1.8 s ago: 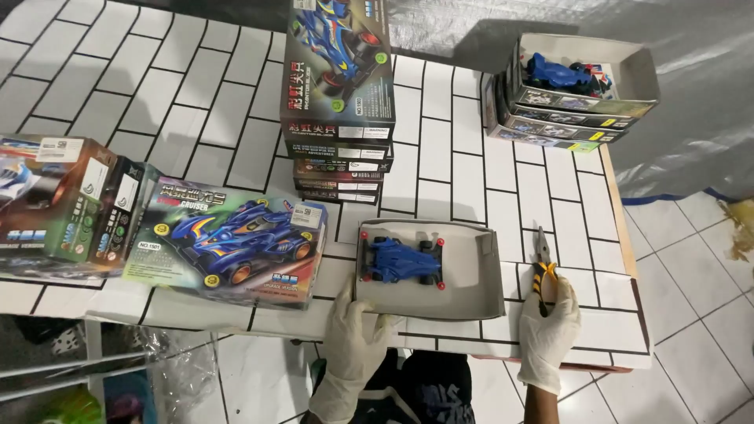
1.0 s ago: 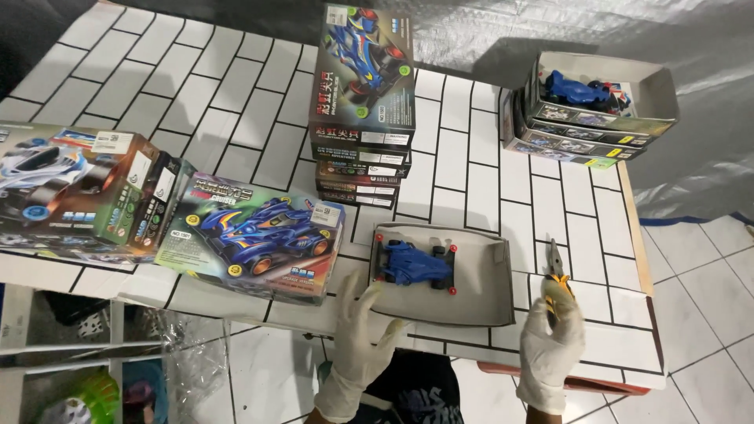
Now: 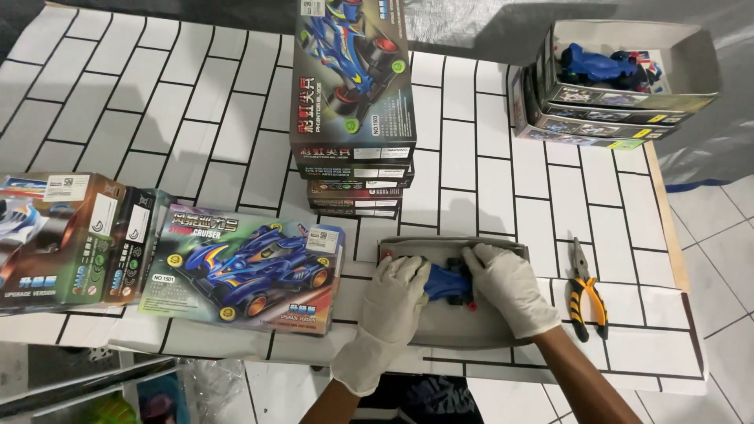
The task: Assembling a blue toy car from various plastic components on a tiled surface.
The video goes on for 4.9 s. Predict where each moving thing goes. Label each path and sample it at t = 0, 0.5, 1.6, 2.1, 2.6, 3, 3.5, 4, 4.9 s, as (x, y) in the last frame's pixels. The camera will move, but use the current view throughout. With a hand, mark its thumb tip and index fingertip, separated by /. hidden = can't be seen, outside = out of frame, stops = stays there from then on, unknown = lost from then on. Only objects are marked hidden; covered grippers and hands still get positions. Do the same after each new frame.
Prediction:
blue car body shell: (443, 283) (445, 290) (442, 289) (449, 282) (431, 278) (435, 290) (423, 275) (409, 268) (413, 283)
black car chassis: (450, 284) (455, 290) (453, 290) (452, 284) (419, 258) (420, 269) (400, 261) (385, 262) (385, 271)
left hand: (426, 294)/(428, 264) (424, 297)/(430, 267) (421, 297)/(428, 268) (454, 313)/(440, 257) (439, 257)/(435, 254) (438, 261)/(427, 254) (393, 233)/(394, 236) (384, 250)/(376, 244) (408, 288)/(374, 250)
right hand: (461, 257)/(471, 264) (478, 275)/(481, 266) (475, 322)/(472, 311) (472, 273)/(477, 254) (470, 286)/(472, 282) (455, 294)/(454, 288) (419, 309)/(425, 303) (431, 318)/(435, 310) (430, 303)/(438, 288)

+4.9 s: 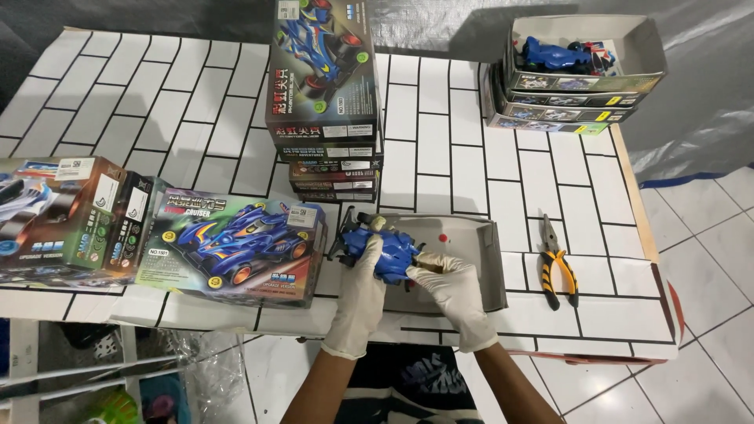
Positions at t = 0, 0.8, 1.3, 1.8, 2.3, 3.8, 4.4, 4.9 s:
blue car body shell: (390, 253) (406, 242) (405, 244) (440, 262) (434, 256) stops
black car chassis: (366, 246) (371, 250) (366, 251) (367, 250) (387, 267) (392, 259) (391, 247) (378, 249)
left hand: (387, 259)/(355, 227) (394, 238)/(376, 225) (393, 242)/(379, 234) (331, 222)/(352, 233) (328, 228)/(350, 236) (383, 252)/(395, 243) (390, 265)/(386, 241) (375, 278)/(373, 274)
right hand: (406, 271)/(415, 259) (435, 271)/(441, 265) (426, 284)/(461, 221) (442, 274)/(456, 224) (397, 263)/(394, 260) (402, 290)/(392, 279) (411, 290)/(406, 272) (399, 271)/(398, 259)

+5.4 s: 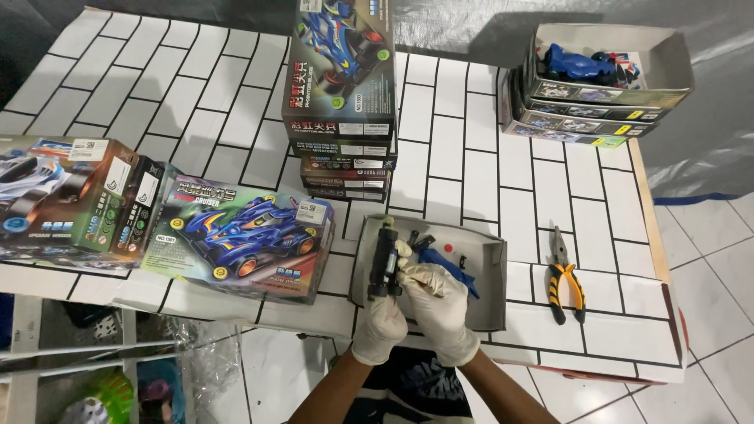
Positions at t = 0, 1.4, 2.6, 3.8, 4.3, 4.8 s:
black car chassis: (385, 261) (387, 257) (412, 266) stops
left hand: (391, 293)/(385, 263) (347, 255)/(362, 230) (395, 270)/(390, 293) (421, 281)/(426, 291) (412, 279)/(412, 288) (394, 298)/(410, 279)
right hand: (400, 276)/(409, 277) (428, 259)/(429, 245) (459, 287)/(453, 271) (412, 293)/(417, 275) (407, 278)/(411, 270) (409, 309)/(396, 297)

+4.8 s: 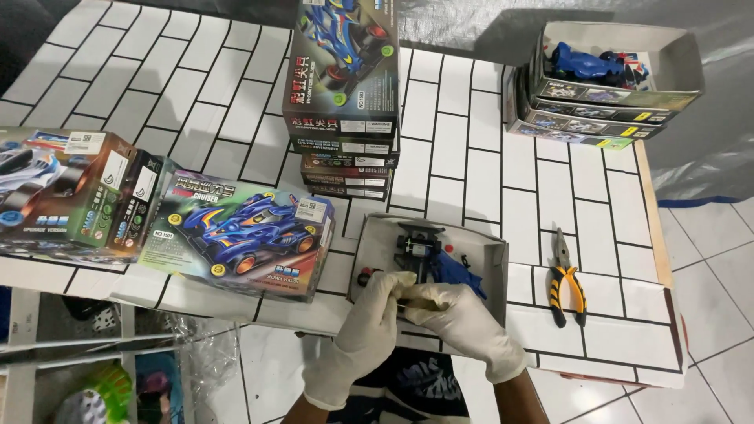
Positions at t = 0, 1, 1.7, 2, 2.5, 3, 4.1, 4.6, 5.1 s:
black car chassis: (418, 257) (418, 257) (418, 257) (418, 257) (418, 257) (414, 276) (421, 316) (421, 345) (413, 346)
black wheel with metal axle: (403, 299) (369, 315) (372, 282) stops
left hand: (393, 297)/(409, 278) (382, 318)/(385, 287) (415, 289)/(418, 289) (403, 283)/(413, 286) (379, 279)/(391, 275) (409, 279)/(406, 250) (412, 272)/(413, 260) (410, 310)/(408, 298) (390, 308)/(390, 304)
right hand: (407, 309)/(394, 296) (411, 282)/(401, 248) (420, 298)/(429, 284) (401, 295)/(408, 283) (391, 283)/(381, 268) (431, 245)/(443, 237) (408, 267)/(411, 268) (411, 301)/(401, 287) (405, 302)/(393, 287)

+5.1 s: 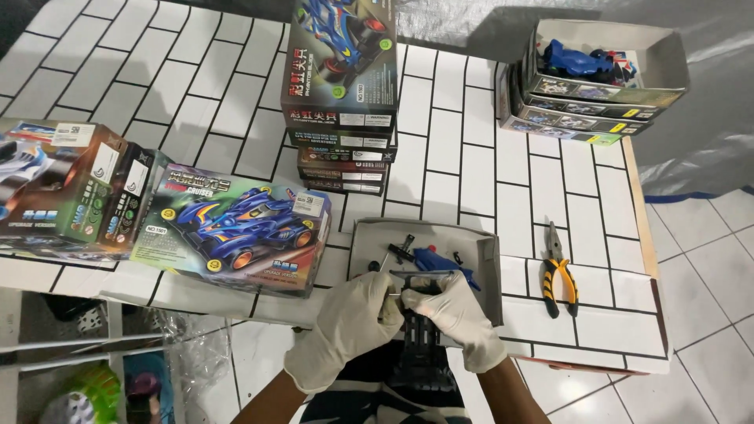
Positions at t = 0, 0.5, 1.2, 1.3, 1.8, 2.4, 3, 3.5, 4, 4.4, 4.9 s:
black car chassis: (422, 332) (466, 320) (435, 268) (436, 279) (401, 256) stops
black wheel with metal axle: hidden hidden (346, 298) (353, 293) (345, 277) (385, 285) hidden hidden (391, 304) hidden hidden
left hand: (387, 302)/(388, 298) (344, 310)/(347, 321) (356, 299)/(358, 281) (360, 298)/(358, 267) (354, 283)/(361, 259) (390, 264)/(407, 278) (389, 279)/(399, 288) (375, 297)/(383, 280) (385, 290)/(398, 272) (353, 289)/(356, 296) (407, 290)/(410, 290)
right hand: (403, 296)/(390, 281) (444, 297)/(440, 286) (393, 269)/(429, 262) (391, 260)/(433, 257) (449, 254)/(437, 256) (390, 291)/(395, 271) (389, 288)/(391, 284) (399, 280)/(391, 266) (399, 315)/(398, 326) (475, 301)/(464, 291) (406, 309)/(406, 287)

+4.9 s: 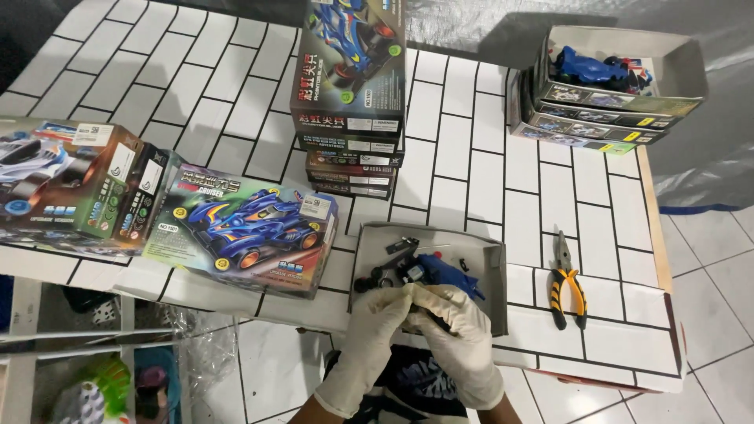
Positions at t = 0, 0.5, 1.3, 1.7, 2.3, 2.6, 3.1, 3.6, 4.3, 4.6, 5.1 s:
blue car body shell: (450, 274) (450, 274) (450, 274) (450, 274) (449, 281) (445, 296) (431, 261) (437, 275) (438, 279) (452, 277) (452, 277)
black car chassis: (410, 269) (410, 269) (410, 269) (410, 269) (426, 277) (411, 294) (409, 320) (399, 304) (400, 302) (390, 296) (386, 291)
left hand: (410, 294)/(413, 294) (400, 294)/(403, 294) (396, 284)/(398, 301) (394, 276)/(390, 286) (410, 279)/(399, 262) (399, 277)/(402, 287) (398, 291)/(393, 305) (385, 273)/(390, 282) (393, 280)/(381, 301) (390, 282)/(378, 303) (388, 284)/(383, 299)
right hand: (408, 313)/(408, 291) (398, 304)/(403, 293) (397, 286)/(394, 277) (410, 285)/(406, 266) (423, 293)/(437, 258) (425, 293)/(433, 275) (418, 286)/(400, 267) (429, 286)/(426, 281) (418, 275)/(417, 266) (406, 283)/(401, 285) (401, 284)/(401, 293)

